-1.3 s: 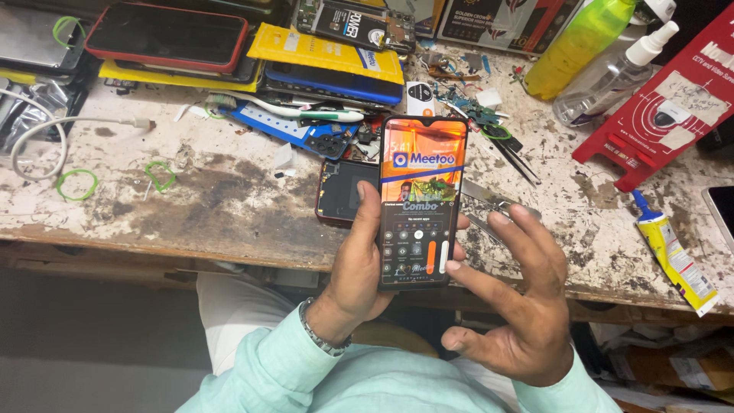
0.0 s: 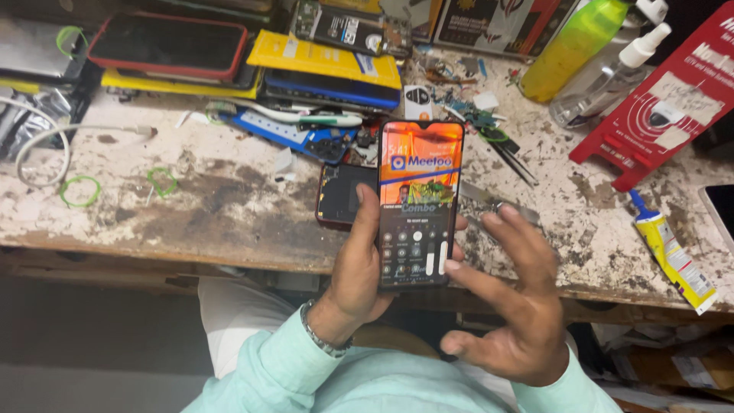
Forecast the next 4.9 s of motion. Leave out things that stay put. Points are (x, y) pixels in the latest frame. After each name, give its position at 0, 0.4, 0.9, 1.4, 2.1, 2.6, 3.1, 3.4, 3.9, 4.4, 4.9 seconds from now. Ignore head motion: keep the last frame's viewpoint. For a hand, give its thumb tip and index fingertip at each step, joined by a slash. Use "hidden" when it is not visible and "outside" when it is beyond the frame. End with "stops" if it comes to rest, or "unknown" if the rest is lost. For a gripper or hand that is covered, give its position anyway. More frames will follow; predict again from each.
right hand: (436, 346)/(449, 270) (427, 357)/(435, 290) (427, 362)/(436, 292) (424, 363)/(433, 290) (398, 349)/(412, 266) (428, 321)/(455, 254) (410, 325)/(427, 253) (428, 322)/(458, 258) (396, 342)/(414, 267) (429, 330)/(458, 263) (407, 338)/(429, 264)

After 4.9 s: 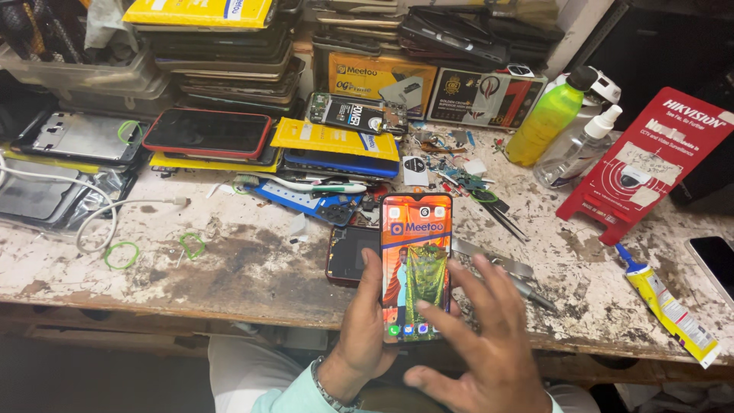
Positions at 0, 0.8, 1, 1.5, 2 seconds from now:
smartphone with lit orange screen: (415, 268) (411, 256) (410, 258) (404, 259) (431, 256)
left hand: (362, 253)/(434, 252) (358, 246)/(433, 247) (359, 247)/(438, 257) (348, 247)/(430, 243) (373, 234)/(463, 249)
right hand: (405, 378)/(421, 308) (438, 337)/(457, 283) (435, 330)/(458, 269) (457, 334)/(474, 294) (448, 340)/(439, 283)

